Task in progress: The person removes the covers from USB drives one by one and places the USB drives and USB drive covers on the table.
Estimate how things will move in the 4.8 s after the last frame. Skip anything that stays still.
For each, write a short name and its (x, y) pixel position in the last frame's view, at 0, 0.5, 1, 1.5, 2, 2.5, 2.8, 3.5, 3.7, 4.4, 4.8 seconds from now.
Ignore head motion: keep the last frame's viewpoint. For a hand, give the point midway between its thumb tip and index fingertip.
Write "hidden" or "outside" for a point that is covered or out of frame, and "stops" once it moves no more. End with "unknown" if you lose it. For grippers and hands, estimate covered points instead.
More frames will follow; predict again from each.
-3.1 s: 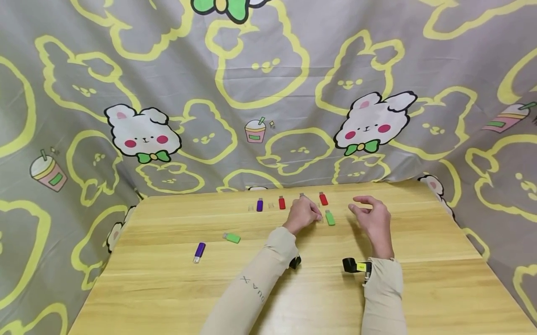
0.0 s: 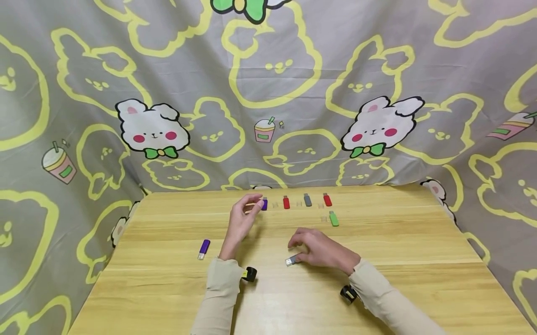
gray USB drive: (295, 259) (296, 258) (295, 253) (299, 227) (290, 219) (289, 218) (289, 218) (292, 217) (293, 214) (314, 214) (310, 219)
clear USB cover: (289, 262) (289, 261) (289, 255) (293, 226) (284, 216) (283, 216) (283, 216) (271, 211) stops
left hand: (262, 200) (260, 198) (262, 200) (272, 203) (284, 214) (286, 217) (285, 217) (270, 209) stops
right hand: (291, 256) (290, 263) (295, 256) (297, 231) (291, 221) (288, 219) (288, 220) (294, 220) (295, 215) (315, 211) (312, 216)

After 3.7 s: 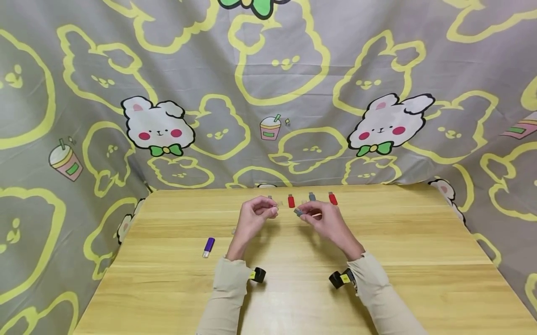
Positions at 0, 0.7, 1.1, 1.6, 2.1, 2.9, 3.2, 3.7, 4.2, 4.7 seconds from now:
gray USB drive: (299, 213) (320, 214) (316, 218) (318, 220) stops
clear USB cover: (276, 210) (277, 210) (277, 212) (279, 213) (283, 212) (310, 217) stops
left hand: (277, 209) (278, 211) (278, 211) (279, 213) (284, 212) (311, 217) (311, 220) (311, 220) (307, 213) (279, 201)
right hand: (301, 214) (321, 210) (317, 215) (320, 219) (323, 215) (347, 211) (354, 212) (357, 215) (354, 215) (336, 217)

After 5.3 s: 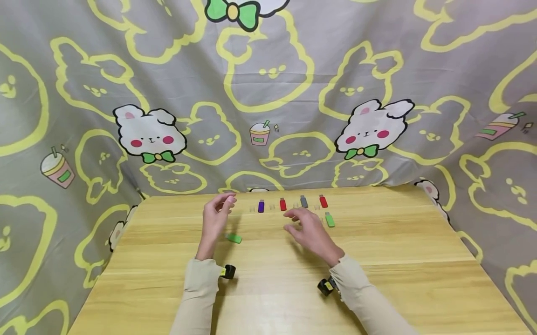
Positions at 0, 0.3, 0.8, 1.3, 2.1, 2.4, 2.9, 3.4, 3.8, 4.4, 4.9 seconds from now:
green USB drive: (234, 238) (234, 238) (234, 238) (231, 237) (242, 234) (254, 225) (274, 218) stops
clear USB cover: (227, 235) (227, 235) (227, 235) (226, 235) (237, 233) (248, 225) (268, 217) stops
left hand: (233, 197) (227, 198) (215, 201) (215, 203) (223, 204) (227, 205) (243, 207) (263, 212) (269, 214) stops
right hand: (285, 224) (263, 226) (241, 230) (229, 234) (240, 237) (251, 229) (271, 220) stops

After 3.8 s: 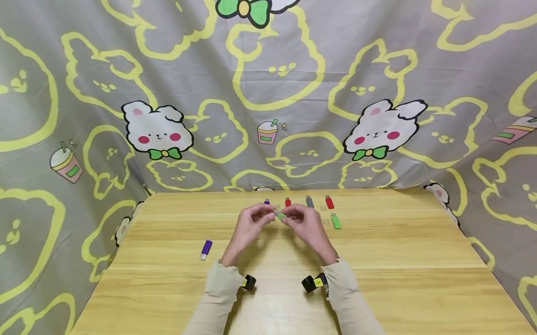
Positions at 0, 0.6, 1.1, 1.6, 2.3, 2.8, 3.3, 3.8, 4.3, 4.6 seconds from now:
green USB drive: (281, 216) (279, 218) (279, 218) (290, 215) (294, 209) (293, 222) stops
clear USB cover: (276, 213) (274, 216) (274, 216) (259, 208) (257, 208) (259, 210) (261, 213) (263, 214) (270, 217) (278, 218)
left hand: (275, 214) (275, 215) (275, 216) (260, 207) (258, 207) (260, 210) (262, 212) (263, 214) (271, 218) (279, 219)
right hand: (281, 218) (279, 219) (280, 219) (290, 217) (296, 211) (293, 219) (292, 223) (293, 219) (305, 210) (316, 205)

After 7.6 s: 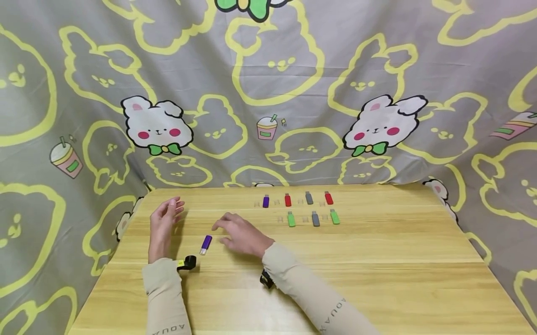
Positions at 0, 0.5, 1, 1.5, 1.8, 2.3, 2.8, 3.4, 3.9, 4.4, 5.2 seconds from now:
purple USB drive: (206, 243) (205, 244) (207, 247) (226, 233) (245, 223) (272, 209) (288, 211) (283, 212) (283, 215) (283, 214) (291, 213)
clear USB cover: (203, 251) (203, 252) (202, 252) (219, 235) (238, 224) (265, 208) (281, 208) (278, 210) (278, 212) (278, 212) (256, 204)
left hand: (174, 200) (173, 201) (176, 201) (195, 195) (214, 192) (239, 192) (263, 201) (279, 210) (279, 213) (279, 213) (257, 202)
right hand: (215, 237) (203, 245) (204, 252) (223, 238) (241, 226) (269, 213) (288, 213) (284, 215) (282, 217) (283, 217) (292, 214)

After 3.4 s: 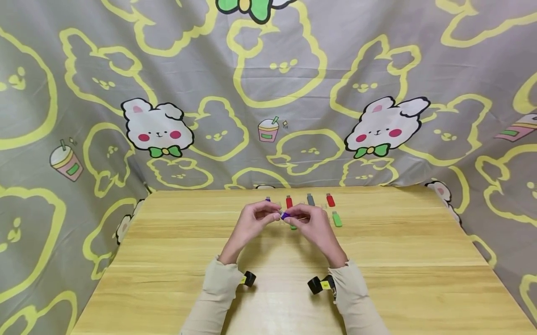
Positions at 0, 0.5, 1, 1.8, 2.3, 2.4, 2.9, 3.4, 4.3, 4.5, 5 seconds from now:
purple USB drive: (284, 215) (285, 217) (285, 217) (293, 215) (281, 218) (278, 218) (268, 222) stops
clear USB cover: (279, 213) (280, 215) (280, 215) (258, 207) (251, 209) (252, 209) (251, 210) (251, 212) (258, 221) (260, 222) (259, 226)
left hand: (280, 213) (281, 216) (281, 216) (258, 205) (252, 207) (251, 208) (250, 210) (251, 212) (258, 221) (259, 223) (260, 226)
right hand: (286, 218) (284, 220) (285, 220) (294, 217) (281, 217) (277, 217) (266, 222) (268, 223) (299, 217) (310, 213) (332, 210)

